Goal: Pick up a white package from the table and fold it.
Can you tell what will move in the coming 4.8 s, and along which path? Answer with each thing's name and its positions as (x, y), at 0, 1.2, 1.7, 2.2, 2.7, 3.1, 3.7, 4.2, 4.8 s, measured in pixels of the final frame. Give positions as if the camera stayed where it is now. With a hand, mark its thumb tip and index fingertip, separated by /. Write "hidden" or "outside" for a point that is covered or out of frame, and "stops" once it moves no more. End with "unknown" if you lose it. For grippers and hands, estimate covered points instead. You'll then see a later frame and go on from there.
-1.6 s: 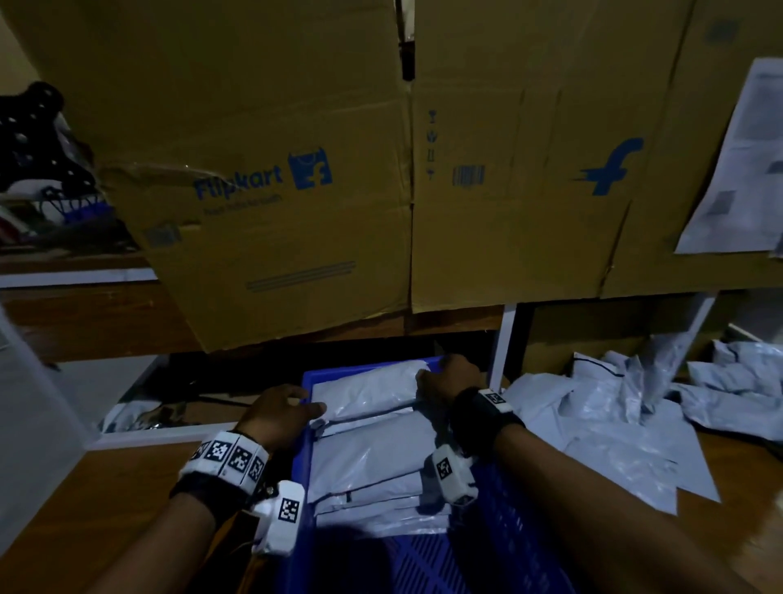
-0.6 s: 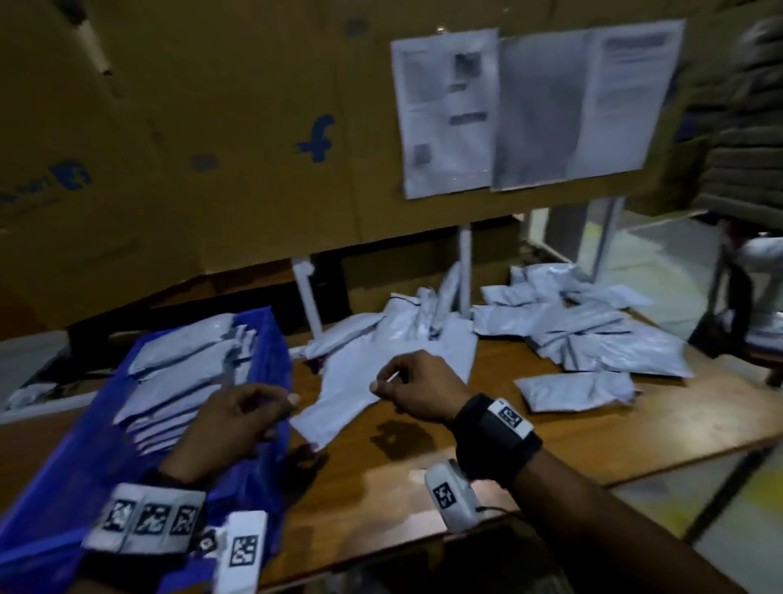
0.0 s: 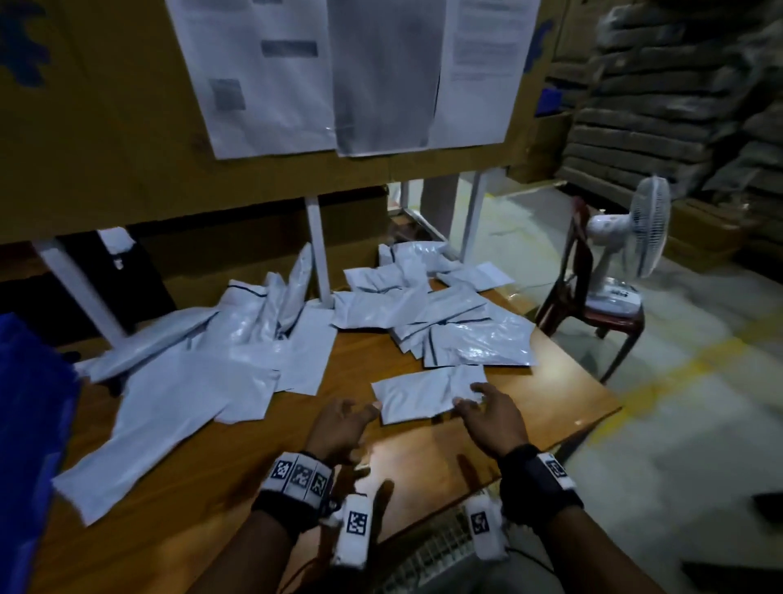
white plastic package with black strip: (428, 393) (352, 482) (362, 485) (363, 488) (363, 490) (359, 484) (349, 447) (358, 487) (362, 497)
left hand: (384, 398)/(362, 403) (281, 532)/(266, 513) (348, 518)/(330, 476) (348, 519)/(330, 476) (350, 517)/(333, 477) (351, 514)/(331, 474) (310, 529)/(317, 510) (353, 535)/(345, 521) (350, 514)/(339, 480)
right hand: (455, 396)/(469, 389) (420, 476)/(428, 462) (353, 505)/(361, 461) (355, 502)/(361, 460) (358, 504)/(360, 460) (357, 503)/(360, 457) (400, 487)/(398, 472) (417, 538)/(399, 509) (363, 508)/(370, 468)

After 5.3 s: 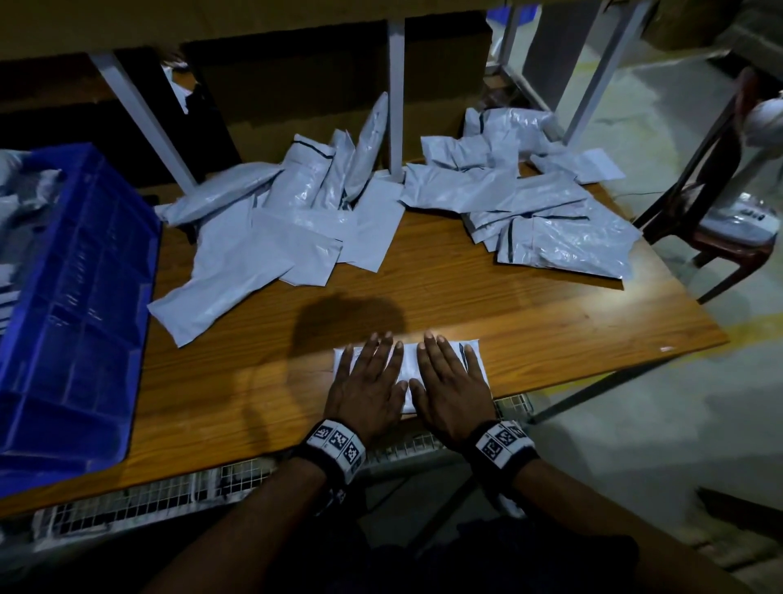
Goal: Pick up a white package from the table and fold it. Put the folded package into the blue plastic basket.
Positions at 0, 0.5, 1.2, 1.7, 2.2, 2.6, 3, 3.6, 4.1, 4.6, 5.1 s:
white plastic package with black strip: (410, 376) (413, 369) (393, 378) (260, 356) (4, 283) outside (22, 236) (30, 239) outside outside outside
crinkled white plastic package: (218, 291) (218, 291) (218, 291) (218, 291) (218, 291) (218, 291) (218, 291) (218, 291) (218, 291) (218, 291) (229, 275)
left hand: (402, 383)/(396, 346) (407, 378)/(396, 343) (382, 390)/(318, 366) (121, 393)/(68, 368) outside outside outside outside outside (82, 348)/(79, 331) (233, 293)/(208, 272)
right hand: (416, 381)/(423, 347) (413, 379)/(421, 343) (441, 378)/(476, 353) (316, 382)/(326, 333) outside outside outside outside outside (203, 309)/(212, 319) (307, 290)/(310, 300)

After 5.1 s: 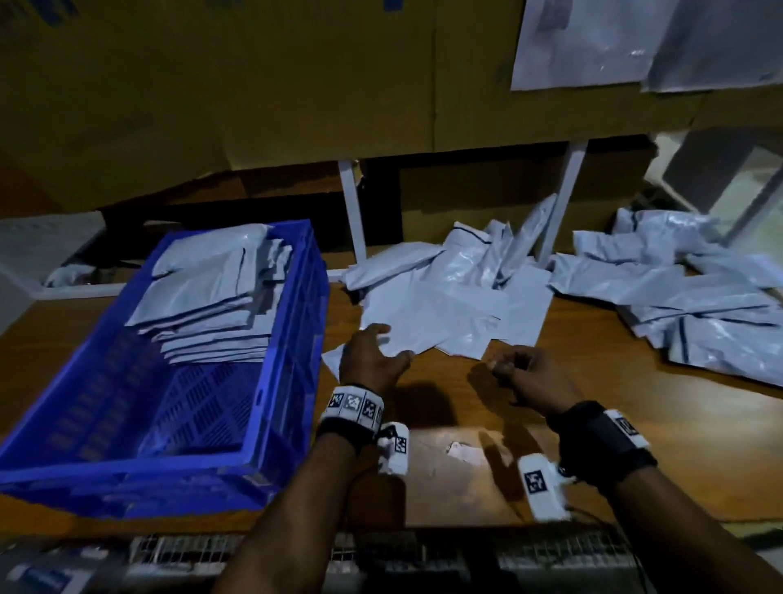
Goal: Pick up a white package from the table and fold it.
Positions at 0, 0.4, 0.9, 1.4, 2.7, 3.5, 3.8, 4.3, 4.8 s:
crinkled white plastic package: (391, 337) (399, 350) (533, 449) (568, 474) (541, 473) (542, 472) (538, 470) (541, 477) (543, 481)
left hand: (416, 356)/(393, 334) (417, 355)/(394, 340) (574, 489)/(541, 432) (596, 502)/(547, 441) (564, 493)/(539, 450) (555, 481)/(521, 427) (553, 499)/(517, 425) (532, 541)/(531, 502) (576, 496)/(558, 452)
right hand: (492, 364)/(495, 374) (500, 349)/(490, 347) (608, 418)/(612, 416) (644, 464)/(646, 439) (579, 489)/(571, 449) (607, 475)/(587, 435) (607, 481)/(587, 428) (625, 542)/(618, 500) (574, 487)/(562, 452)

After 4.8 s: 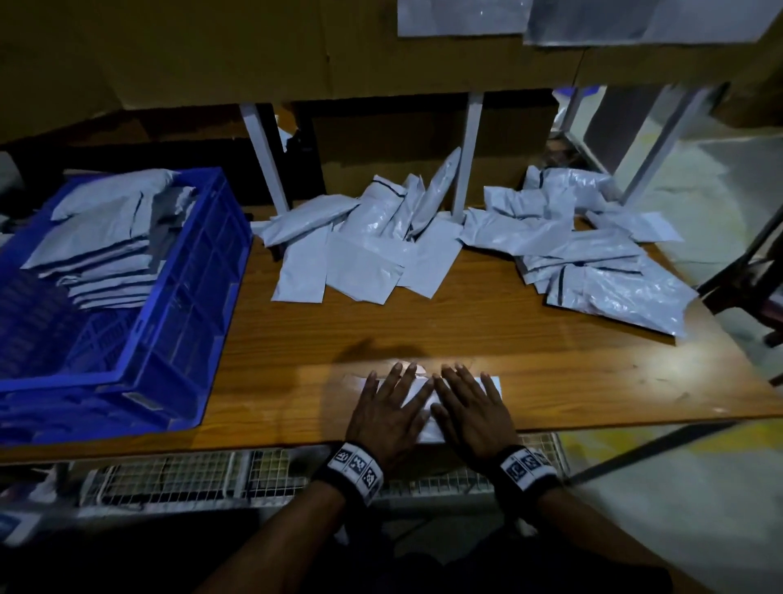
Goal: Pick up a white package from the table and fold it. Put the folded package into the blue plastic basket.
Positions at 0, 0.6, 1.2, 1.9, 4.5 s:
crinkled white plastic package: (428, 407) (430, 406) (429, 406) (433, 406) (126, 328)
left hand: (430, 408)/(430, 378) (426, 413)/(426, 388) (427, 412)/(425, 385) (421, 410)/(363, 378) outside
right hand: (437, 404)/(438, 379) (436, 409)/(440, 379) (436, 408)/(439, 377) (463, 405)/(506, 382) (160, 299)/(186, 298)

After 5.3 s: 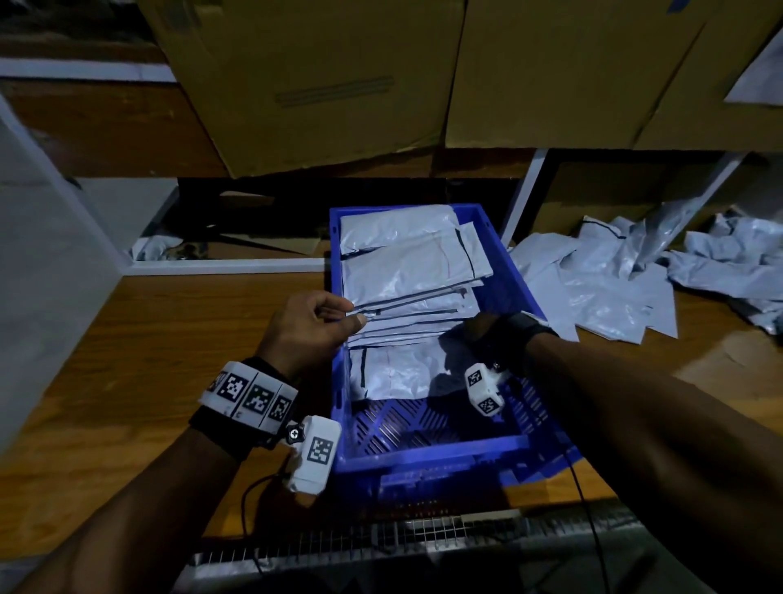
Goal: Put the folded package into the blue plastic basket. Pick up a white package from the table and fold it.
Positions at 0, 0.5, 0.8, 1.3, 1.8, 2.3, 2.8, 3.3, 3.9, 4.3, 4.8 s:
glossy white plastic package: (551, 304) (551, 304) (551, 304) (551, 304) (552, 302) (599, 313) (755, 434) (776, 429) (743, 428) (734, 430) (732, 431)
left hand: (369, 316)/(354, 311) (440, 328)/(426, 320) (654, 376)/(625, 366) (723, 382)/(704, 383) (569, 297)/(531, 312) (601, 321)/(597, 328) (759, 448)/(733, 416) (769, 417)/(726, 395) (763, 430)/(708, 395) (747, 432)/(700, 399) (740, 431)/(701, 398)
right hand: (444, 345)/(454, 351) (524, 275)/(522, 291) (686, 319)/(671, 330) outside/(782, 387) (689, 321)/(693, 320) (702, 326)/(693, 329) outside outside (765, 423)/(728, 399) (753, 426)/(723, 398) (743, 429)/(722, 398)

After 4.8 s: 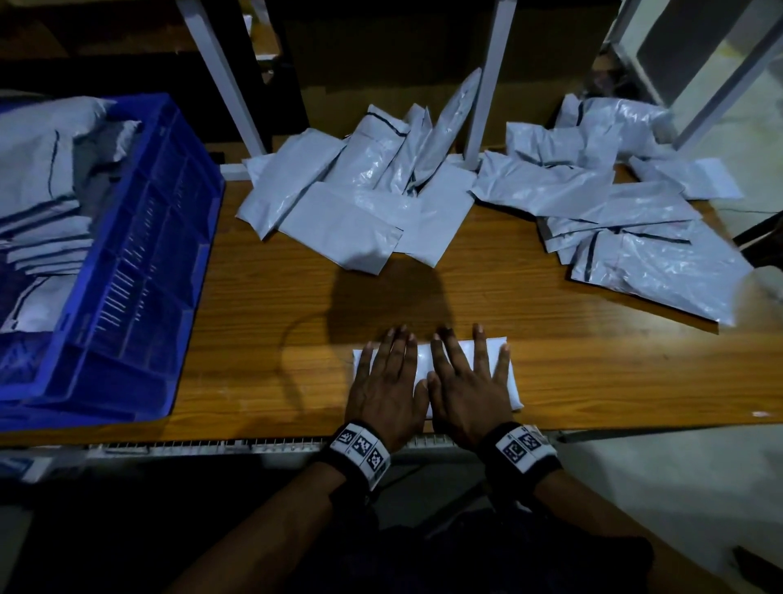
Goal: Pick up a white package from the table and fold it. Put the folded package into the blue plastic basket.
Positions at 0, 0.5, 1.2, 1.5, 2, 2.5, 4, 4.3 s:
glossy white plastic package: (433, 377) (430, 379) (432, 385) (429, 389) (436, 386) (436, 385) outside outside
left hand: (424, 378)/(410, 339) (421, 376)/(407, 337) (401, 424)/(406, 407) (426, 417)/(423, 387) (434, 396)/(425, 358) (435, 396)/(428, 356) outside outside
right hand: (434, 376)/(439, 340) (441, 372)/(450, 332) (480, 421)/(477, 404) (472, 406)/(471, 382) (449, 391)/(461, 355) (449, 386)/(460, 349) (86, 391)/(93, 344) outside

